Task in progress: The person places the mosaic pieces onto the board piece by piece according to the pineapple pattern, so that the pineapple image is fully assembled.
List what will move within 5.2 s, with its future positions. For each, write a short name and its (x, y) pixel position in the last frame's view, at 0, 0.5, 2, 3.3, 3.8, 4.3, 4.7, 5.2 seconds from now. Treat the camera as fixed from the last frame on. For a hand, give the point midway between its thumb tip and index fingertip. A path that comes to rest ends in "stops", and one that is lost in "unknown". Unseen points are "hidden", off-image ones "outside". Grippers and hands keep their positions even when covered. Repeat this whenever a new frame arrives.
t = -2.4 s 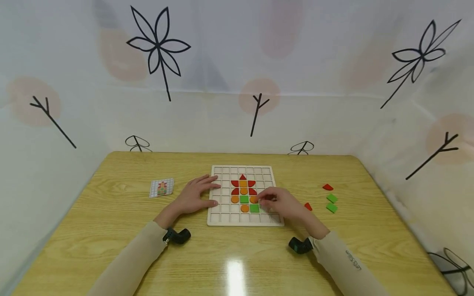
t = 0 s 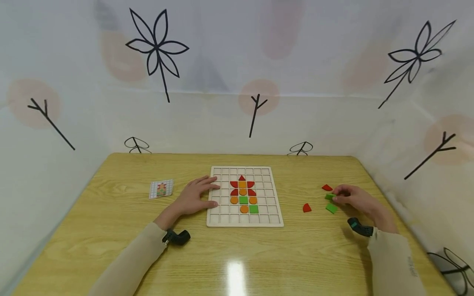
green square mosaic piece: (330, 197) (308, 188) (234, 208) stops
right hand: (343, 197) (320, 188) (245, 208) (302, 192) (337, 202) (340, 206) stops

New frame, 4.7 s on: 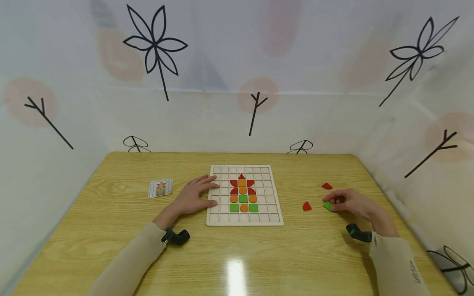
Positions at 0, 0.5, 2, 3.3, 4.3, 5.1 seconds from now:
green square mosaic piece: (328, 206) (328, 204) (251, 212) (244, 217) stops
right hand: (337, 206) (339, 206) (264, 213) (269, 208) (334, 183) (335, 187)

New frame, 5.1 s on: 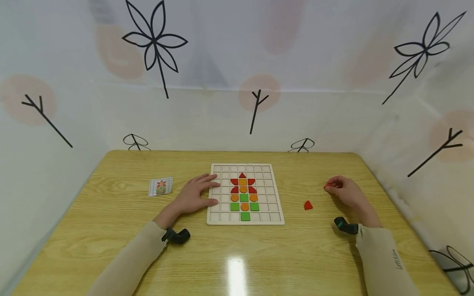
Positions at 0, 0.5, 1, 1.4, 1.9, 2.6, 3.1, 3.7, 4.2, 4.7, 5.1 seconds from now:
red quarter-circle mosaic piece: (327, 187) (319, 184) (287, 190) (269, 204) (257, 216) stops
right hand: (337, 187) (329, 184) (297, 189) (278, 205) (267, 214) (264, 219) (264, 217) (303, 194) (319, 195) (318, 203) (319, 203)

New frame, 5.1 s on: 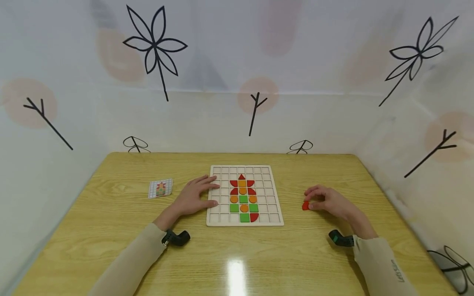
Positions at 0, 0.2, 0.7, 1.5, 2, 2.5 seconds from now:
red quarter-circle mosaic piece: (306, 206) (306, 205) (302, 202) (259, 202) (235, 214) (235, 217)
right hand: (317, 204) (318, 204) (314, 199) (267, 203) (244, 215) (244, 218)

